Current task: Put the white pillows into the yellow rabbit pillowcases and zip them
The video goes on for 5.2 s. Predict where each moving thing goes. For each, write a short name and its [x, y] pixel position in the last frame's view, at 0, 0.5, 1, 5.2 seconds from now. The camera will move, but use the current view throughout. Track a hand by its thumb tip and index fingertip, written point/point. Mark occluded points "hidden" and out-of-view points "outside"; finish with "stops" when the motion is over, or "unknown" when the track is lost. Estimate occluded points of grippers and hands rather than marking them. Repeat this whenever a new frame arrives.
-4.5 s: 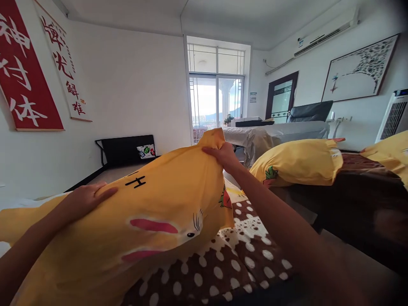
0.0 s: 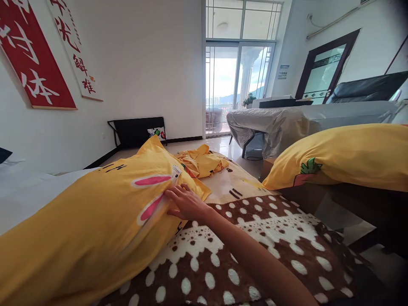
yellow rabbit pillowcase with white pillow inside: [96, 225] [97, 227] [102, 222] [126, 201]
right hand: [167, 214]/[165, 197] [192, 214]/[195, 211] [200, 216]/[200, 214] [208, 197]/[208, 199]

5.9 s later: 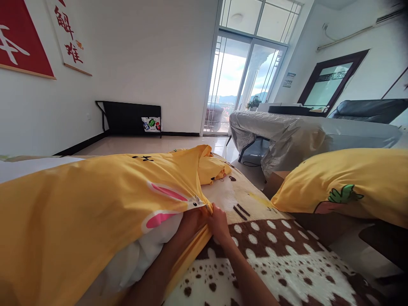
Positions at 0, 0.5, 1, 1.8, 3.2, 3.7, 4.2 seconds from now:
left hand: [204, 216]/[209, 214] [202, 218]/[209, 217] [202, 219]/[209, 218] [201, 219]/[210, 216] [202, 211]/[206, 210] [203, 215]/[203, 207] [200, 211]/[200, 202]

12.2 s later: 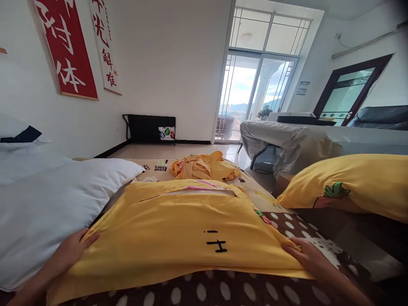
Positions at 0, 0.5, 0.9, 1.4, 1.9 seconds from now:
yellow rabbit pillowcase with white pillow inside: [182, 231] [182, 238] [182, 247] [186, 243] [187, 238]
left hand: [101, 232]/[97, 239] [90, 248]/[89, 251] unknown
right hand: [280, 242]/[281, 247] [279, 252]/[280, 257] [282, 247]/[279, 243] [225, 229]/[222, 210] [246, 201]/[242, 194]

